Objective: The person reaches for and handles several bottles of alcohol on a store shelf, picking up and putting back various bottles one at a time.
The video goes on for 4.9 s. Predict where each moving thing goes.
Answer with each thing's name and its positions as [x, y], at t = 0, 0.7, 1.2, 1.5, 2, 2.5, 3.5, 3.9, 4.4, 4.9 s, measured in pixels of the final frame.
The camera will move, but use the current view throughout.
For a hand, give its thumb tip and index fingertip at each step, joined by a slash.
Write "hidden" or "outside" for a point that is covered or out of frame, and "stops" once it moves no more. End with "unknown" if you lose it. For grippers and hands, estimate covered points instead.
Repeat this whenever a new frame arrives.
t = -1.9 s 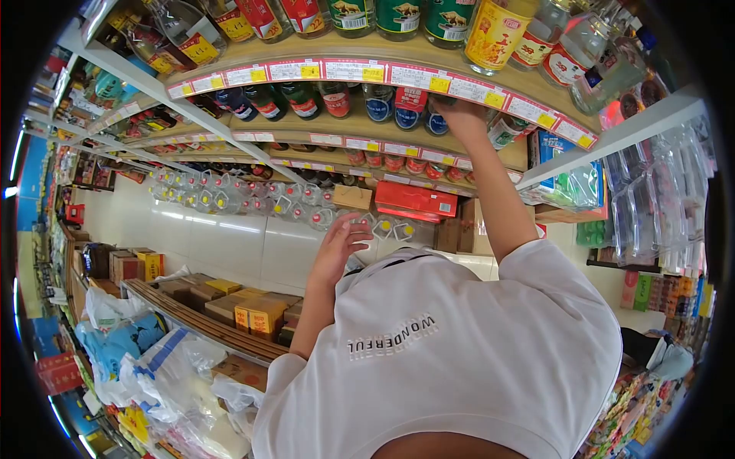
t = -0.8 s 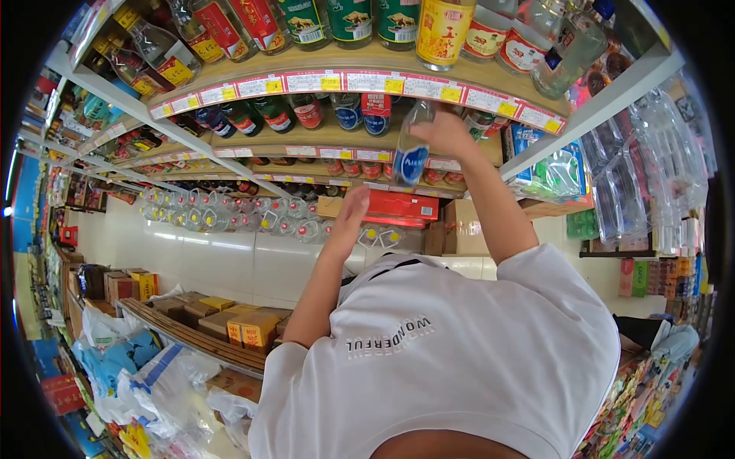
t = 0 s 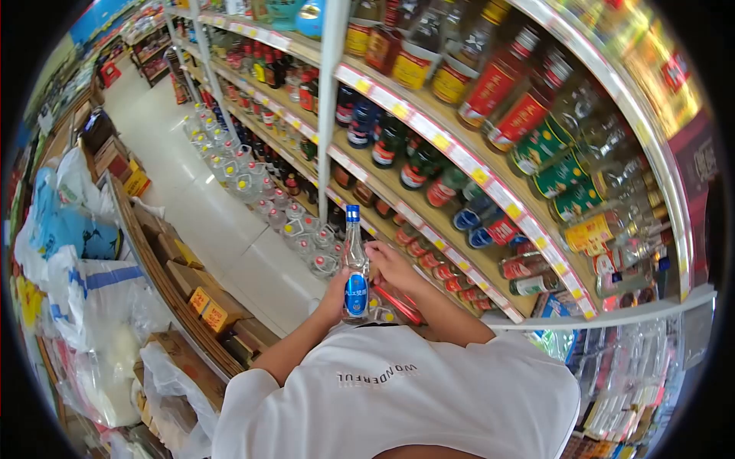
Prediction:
clear bottle with blue oval label and blue cap: [355, 273] [268, 241] [249, 190] [249, 165] [259, 165] [259, 190] [311, 251] [342, 255] [343, 254] [311, 247]
dark blue bottle with red star label: [363, 124] [363, 124] [360, 123] [357, 127] [360, 129] [350, 143] [357, 279] [378, 295] [491, 281] [502, 255]
left hand: [343, 268]/[364, 274] [254, 240]/[280, 242] [233, 186]/[258, 194] [236, 158]/[260, 167] [247, 156]/[271, 167] [245, 181]/[271, 190] [298, 239]/[324, 255] [332, 250]/[352, 269] [333, 252]/[353, 261] [302, 243]/[323, 255]
right hand: [368, 250]/[366, 248] [340, 142]/[373, 124] [352, 100]/[376, 96] [358, 104]/[372, 97] [356, 105]/[367, 99] [353, 94]/[366, 92] [368, 231]/[364, 234] [397, 260]/[400, 256] [512, 260]/[515, 262] [521, 238]/[538, 239]

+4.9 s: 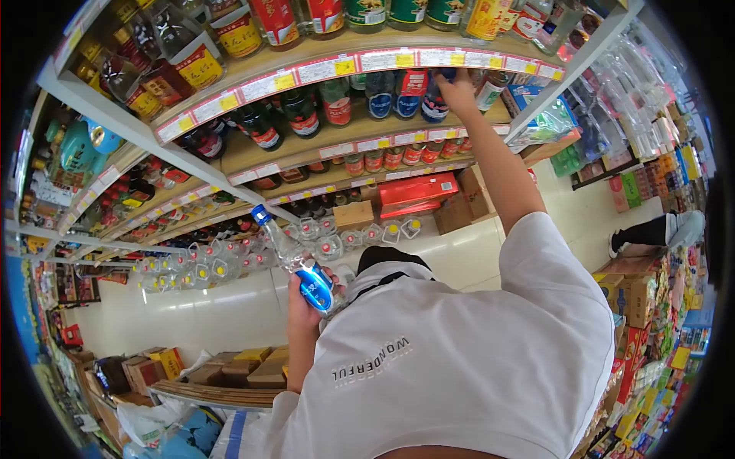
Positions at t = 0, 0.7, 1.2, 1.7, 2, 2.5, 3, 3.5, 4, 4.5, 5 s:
clear bottle with blue oval label and blue cap: [299, 266] [306, 266] [300, 260] [240, 203] [229, 171] [230, 151] [232, 144] stops
left hand: [289, 273]/[313, 259] [297, 273]/[325, 267] [289, 265]/[314, 254] [233, 199]/[240, 194] [226, 161]/[226, 155] [230, 137]/[220, 130] [235, 139]/[219, 128] [238, 140]/[212, 133] [271, 166]/[244, 162] [357, 98]/[322, 87] [361, 93]/[332, 82]
right hand: [436, 72]/[450, 58] [431, 74]/[446, 60] [433, 74]/[453, 60] [418, 141]/[424, 134] [398, 176]/[400, 178] [402, 219]/[400, 220] [422, 229]/[419, 230] [431, 244]/[426, 247] [456, 270]/[449, 275] [467, 299]/[459, 301] [495, 265]/[488, 268]

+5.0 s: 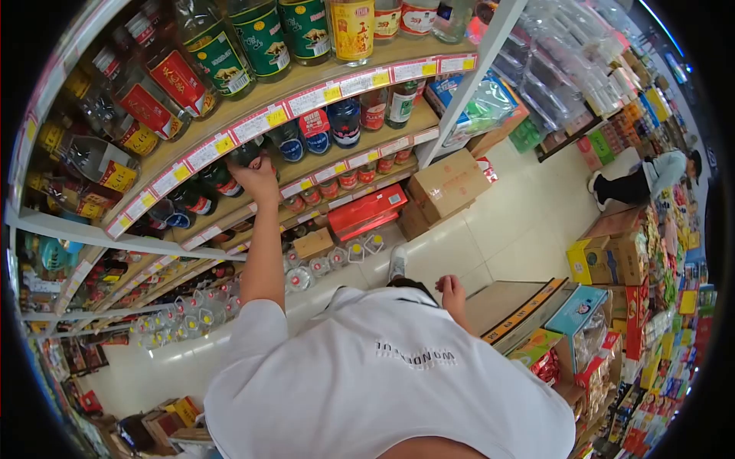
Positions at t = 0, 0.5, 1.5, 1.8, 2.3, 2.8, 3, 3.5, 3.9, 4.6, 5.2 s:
clear bottle with red label and red cap: [249, 155] [266, 176] [394, 182] [392, 180] [392, 160] [414, 125] [412, 107] [404, 97] [405, 97] [406, 105] [406, 105]
glass bottle with green and white label and dark cap: [401, 106] [401, 106] [400, 103] [403, 105] [424, 117] [474, 173] [483, 172] [486, 172] [490, 176] [467, 178] [422, 193]
left hand: [262, 149]/[232, 148] [281, 167]/[254, 165] [424, 190]/[395, 174] [423, 183]/[393, 171] [416, 159]/[388, 150] [435, 123]/[410, 110] [435, 104]/[405, 87] [427, 98]/[396, 79] [429, 101]/[395, 84] [308, 143]/[281, 154] [303, 149]/[286, 152]
right hand: [446, 276]/[440, 280] [435, 226]/[432, 230] [395, 113]/[412, 91] [406, 117]/[418, 91] [434, 138]/[439, 117] [480, 197]/[484, 173] [483, 198]/[490, 173] [482, 197]/[492, 174] [484, 198]/[495, 178] [465, 203]/[471, 178] [423, 221]/[427, 192]

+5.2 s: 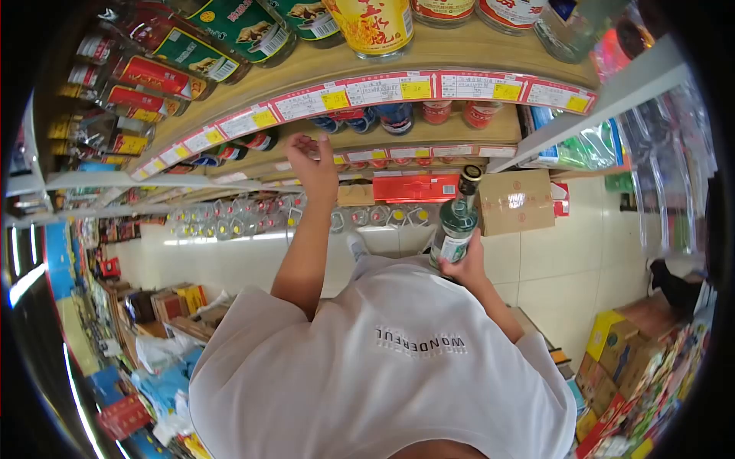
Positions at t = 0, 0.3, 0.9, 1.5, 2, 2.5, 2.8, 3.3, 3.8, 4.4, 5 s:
clear bottle with blue oval label and blue cap: hidden [202, 158] [202, 158] [202, 158] [202, 158] [202, 158] [202, 158] [202, 158] [202, 158] [197, 152] [197, 184]
dark blue bottle with red star label: [395, 117] [395, 117] [395, 117] [393, 111] [396, 119] [407, 150] [411, 182] [401, 209] [373, 215] [280, 224] [245, 211]
glass bottle with green and white label and dark cap: [456, 225] [426, 215] [316, 188] [296, 191] [301, 167] [299, 132] [308, 122] [301, 124] [290, 122] stops
left hand: [324, 136]/[304, 134] [370, 174]/[355, 149] [301, 203]/[286, 178] [271, 192]/[260, 177] [264, 147]/[259, 138] [264, 113]/[257, 98] [279, 108]/[272, 92] [276, 119]/[269, 104] [262, 142]/[243, 128] [194, 154]/[179, 153] [185, 188]/[179, 181]
right hand: [438, 260]/[461, 228] [403, 258]/[429, 225] [361, 144]/[394, 118] [374, 115]/[404, 80] [373, 110]/[383, 73] [382, 150]/[416, 113] [385, 184]/[422, 152] [373, 215]/[410, 183] [339, 225]/[372, 192] [250, 237]/[259, 200] [219, 226]/[221, 193]

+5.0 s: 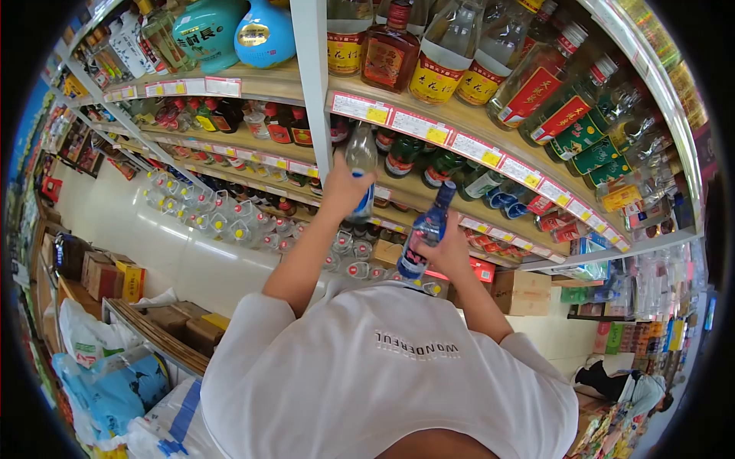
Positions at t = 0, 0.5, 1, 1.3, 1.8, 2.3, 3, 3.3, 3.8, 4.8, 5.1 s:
clear bottle with blue oval label and blue cap: [359, 172] [293, 241] [279, 251] [282, 243] [296, 238] [300, 244] [411, 253] [495, 263] [552, 238] [555, 222] [556, 219]
dark blue bottle with red star label: [425, 236] [364, 166] [356, 141] [356, 141] [355, 141] [357, 140] [358, 146] stops
left hand: [376, 171]/[346, 153] [310, 253]/[289, 240] [299, 264]/[280, 247] [301, 257]/[283, 239] [314, 254]/[296, 233] [320, 259]/[301, 237] [421, 272]/[409, 249] [501, 277]/[492, 258] [559, 243]/[548, 225] [562, 227]/[554, 205] [560, 226]/[554, 207]
right hand: [416, 241]/[441, 210] [350, 162]/[380, 131] [342, 138]/[371, 115] [343, 138]/[370, 115] [344, 142]/[377, 113] [345, 143]/[383, 118] [451, 243]/[460, 229] [512, 276]/[516, 267] [551, 306]/[558, 295] [548, 314]/[552, 305] [547, 315]/[550, 306]

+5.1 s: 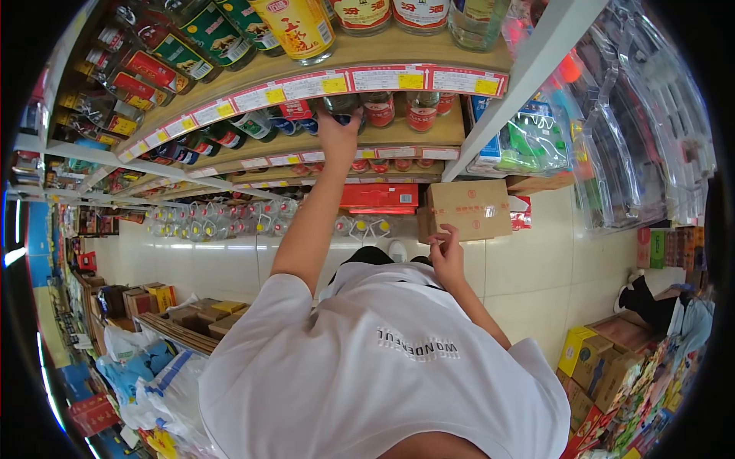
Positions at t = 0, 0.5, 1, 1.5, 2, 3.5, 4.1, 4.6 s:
left hand: [362, 112]/[330, 95] [359, 125]/[330, 112] [346, 203]/[333, 182] [286, 330]/[286, 329] [223, 319]/[225, 319] [142, 287]/[144, 288] [131, 261]/[134, 261] [124, 258]/[126, 260]
right hand: [433, 241]/[442, 227] [426, 243]/[432, 231] [383, 247]/[382, 240] [298, 259]/[298, 253] [204, 281]/[206, 276] [118, 255]/[119, 253] [121, 245]/[122, 243] [112, 223]/[112, 220]

